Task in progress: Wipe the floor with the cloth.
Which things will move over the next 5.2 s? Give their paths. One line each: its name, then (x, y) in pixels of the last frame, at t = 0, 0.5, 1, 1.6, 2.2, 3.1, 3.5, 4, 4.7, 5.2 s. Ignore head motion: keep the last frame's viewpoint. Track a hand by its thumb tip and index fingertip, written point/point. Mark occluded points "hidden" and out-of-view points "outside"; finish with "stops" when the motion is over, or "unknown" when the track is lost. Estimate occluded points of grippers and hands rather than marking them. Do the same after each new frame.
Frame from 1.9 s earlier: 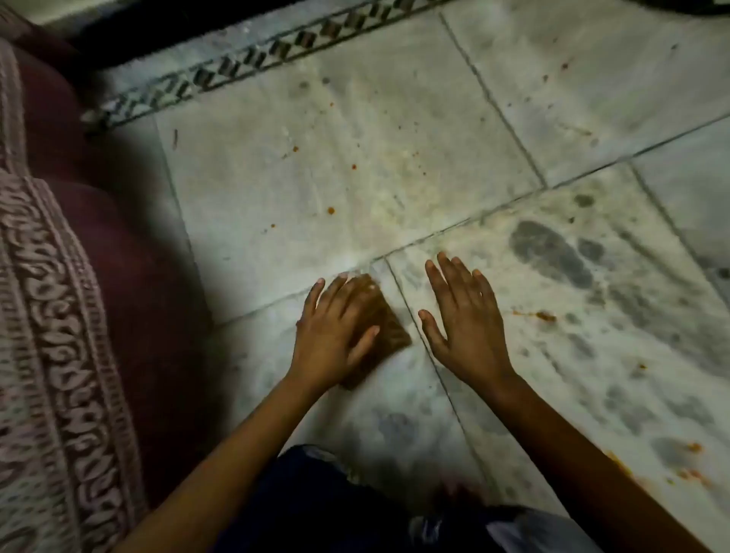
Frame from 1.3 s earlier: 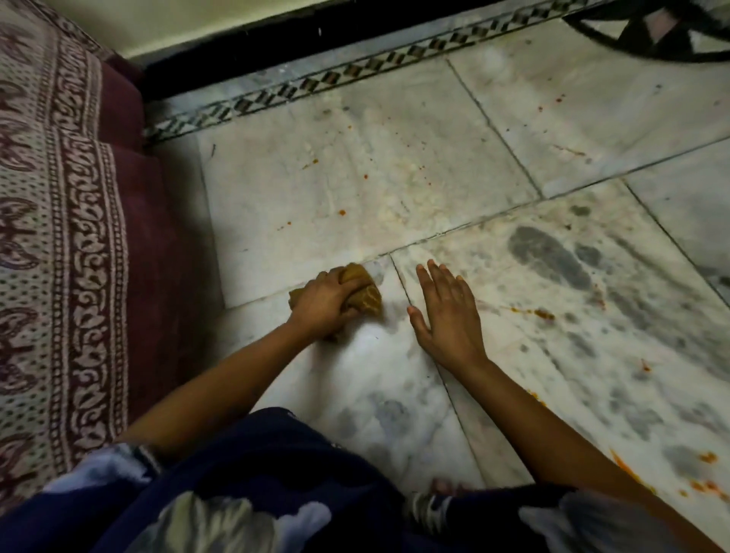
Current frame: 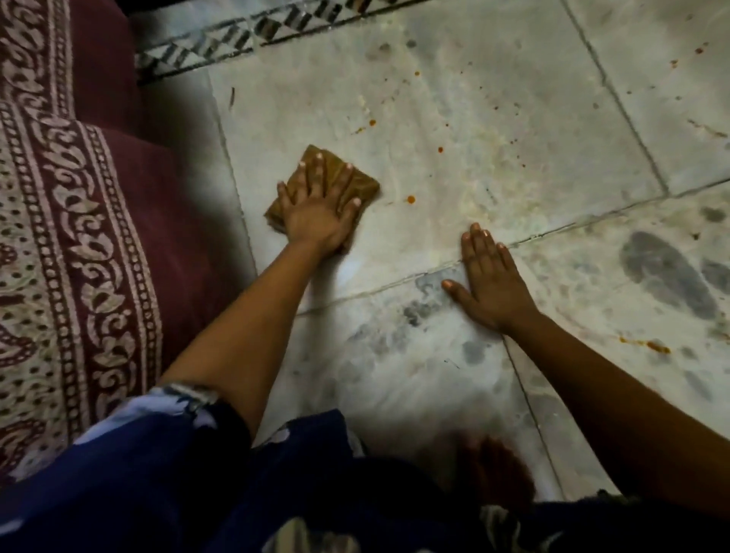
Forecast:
mustard-brown cloth: (322, 196) (334, 182) (351, 175) (365, 197) (357, 146) (335, 123) (364, 134) (371, 111) (386, 64) (380, 80)
left hand: (357, 201)/(348, 166) (369, 189)/(361, 154) (387, 179)/(372, 146) (405, 207)/(398, 172) (405, 160)/(392, 123) (372, 134)/(360, 99) (396, 156)/(392, 123) (404, 140)/(406, 106) (423, 85)/(420, 53) (408, 103)/(403, 69)
right hand: (445, 279)/(466, 234) (445, 276)/(465, 233) (446, 277)/(472, 231) (448, 271)/(472, 232) (452, 207)/(480, 167) (452, 206)/(480, 168) (451, 205)/(479, 167) (452, 204)/(480, 169) (451, 206)/(478, 169) (526, 172)/(564, 140)

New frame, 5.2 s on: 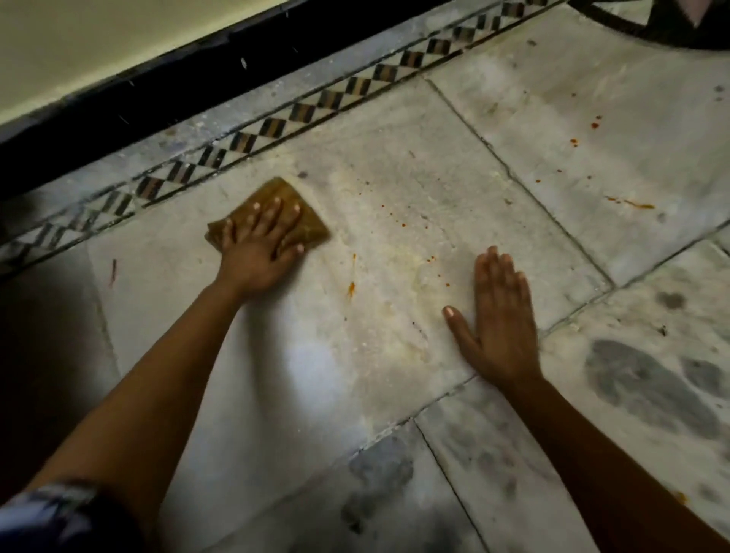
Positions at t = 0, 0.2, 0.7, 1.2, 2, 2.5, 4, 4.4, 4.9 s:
mustard-brown cloth: (269, 226) (297, 164) (309, 170) (328, 178) (436, 195) (469, 202) (353, 259) (269, 265) (265, 307)
left hand: (303, 244)/(295, 205) (335, 161)/(323, 139) (346, 182)/(334, 152) (369, 193)/(351, 160) (477, 224)/(472, 193) (523, 218)/(521, 188) (395, 260)/(387, 228) (301, 255)/(294, 228) (298, 309)/(297, 276)
right hand: (448, 301)/(482, 253) (468, 293)/(500, 252) (467, 292)/(495, 255) (464, 292)/(496, 256) (465, 292)/(496, 256) (497, 287)/(542, 259) (447, 341)/(477, 295) (438, 343)/(469, 297) (438, 344)/(468, 297)

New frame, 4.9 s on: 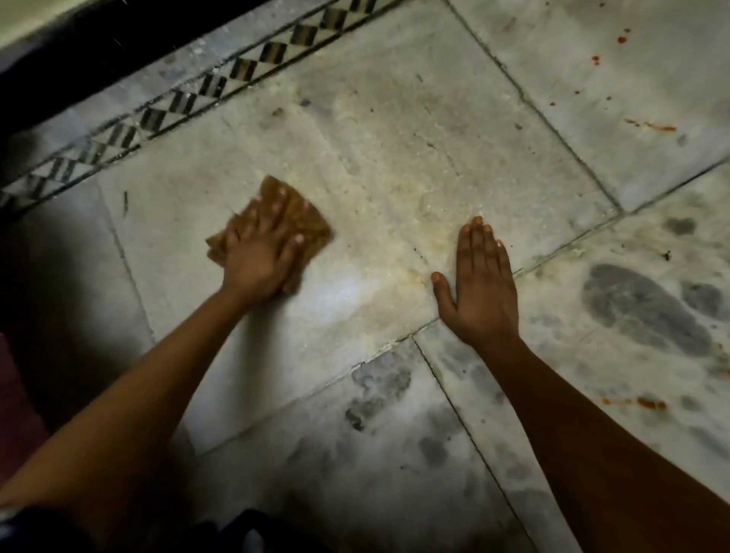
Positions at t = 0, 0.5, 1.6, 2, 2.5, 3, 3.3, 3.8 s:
mustard-brown cloth: (270, 235) (304, 260) (334, 196) (341, 275) (454, 219) (579, 142) (571, 89) (553, 66)
left hand: (302, 236)/(301, 206) (343, 293)/(343, 241) (374, 212)/(371, 170) (358, 280)/(365, 245) (496, 182)/(488, 156) (642, 120)/(634, 107) (600, 66)/(599, 27) (600, 64)/(594, 26)
right hand: (439, 269)/(470, 225) (438, 269)/(469, 225) (437, 270)/(466, 227) (447, 265)/(472, 225) (628, 252)/(654, 190) (718, 196)/outside (680, 186)/(724, 151) (669, 164)/(718, 142)

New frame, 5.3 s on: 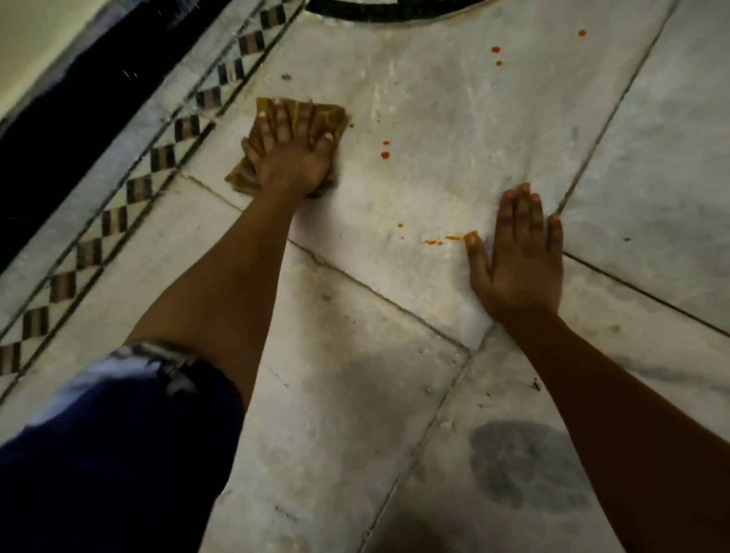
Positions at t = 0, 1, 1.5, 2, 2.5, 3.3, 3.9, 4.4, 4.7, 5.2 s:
mustard-brown cloth: (291, 146) (333, 107) (353, 123) (333, 141) (375, 80) (488, 84) (550, 68) (528, 72) (485, 114) (451, 202)
left hand: (331, 137)/(306, 102) (382, 93)/(357, 64) (401, 126)/(382, 89) (381, 136)/(362, 99) (417, 75)/(400, 39) (527, 103)/(536, 70) (587, 89)/(602, 48) (565, 97)/(571, 55) (531, 131)/(532, 88) (497, 227)/(503, 177)
right hand: (472, 234)/(513, 192) (473, 234)/(514, 193) (472, 234)/(512, 193) (470, 238)/(512, 189) (547, 177)/(594, 139) (545, 177)/(593, 140) (546, 175)/(589, 141) (547, 175)/(590, 142) (547, 177)/(587, 144) (547, 189)/(586, 151)

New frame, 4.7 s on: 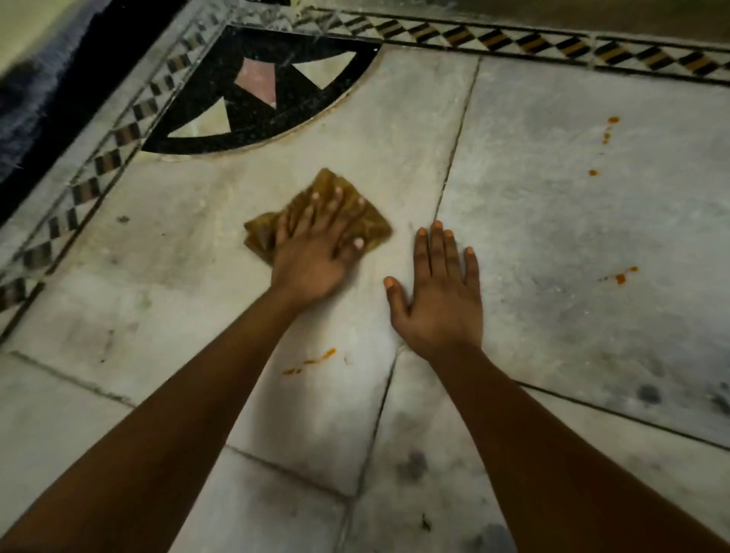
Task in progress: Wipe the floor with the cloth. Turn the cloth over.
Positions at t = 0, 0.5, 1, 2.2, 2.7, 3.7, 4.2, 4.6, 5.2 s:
mustard-brown cloth: (319, 226) (299, 325) (291, 355) (134, 341) (227, 414) (275, 542) outside outside outside
left hand: (365, 235)/(359, 193) (351, 342)/(345, 288) (338, 366)/(333, 312) (187, 331)/(158, 293) (277, 452)/(274, 377) (241, 519)/(257, 453) outside outside outside
right hand: (391, 276)/(424, 234) (393, 289)/(421, 243) (383, 378)/(411, 318) (384, 378)/(412, 317) (383, 375)/(412, 319) outside/(465, 443) unknown

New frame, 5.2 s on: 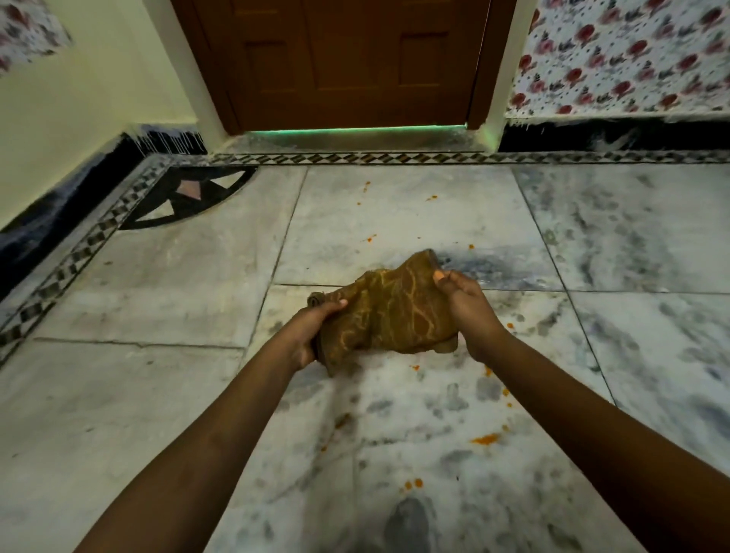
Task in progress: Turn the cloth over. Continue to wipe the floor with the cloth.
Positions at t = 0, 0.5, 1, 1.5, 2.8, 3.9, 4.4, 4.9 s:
mustard-brown cloth: (388, 312) (366, 291) (353, 274) (351, 295) (348, 303) (382, 311) (282, 264) (306, 265)
left hand: (350, 301)/(351, 310) (379, 246)/(381, 253) (337, 247)/(356, 250) (286, 261)/(303, 272) (321, 280)/(344, 280) (363, 299)/(376, 304) (278, 245)/(273, 250) (333, 264)/(317, 248)
right hand: (431, 269)/(422, 282) (386, 229)/(355, 245) (432, 280)/(403, 299) (417, 286)/(399, 295) (398, 262)/(400, 252) (390, 261)/(388, 255) (408, 283)/(414, 269) (399, 276)/(415, 256)

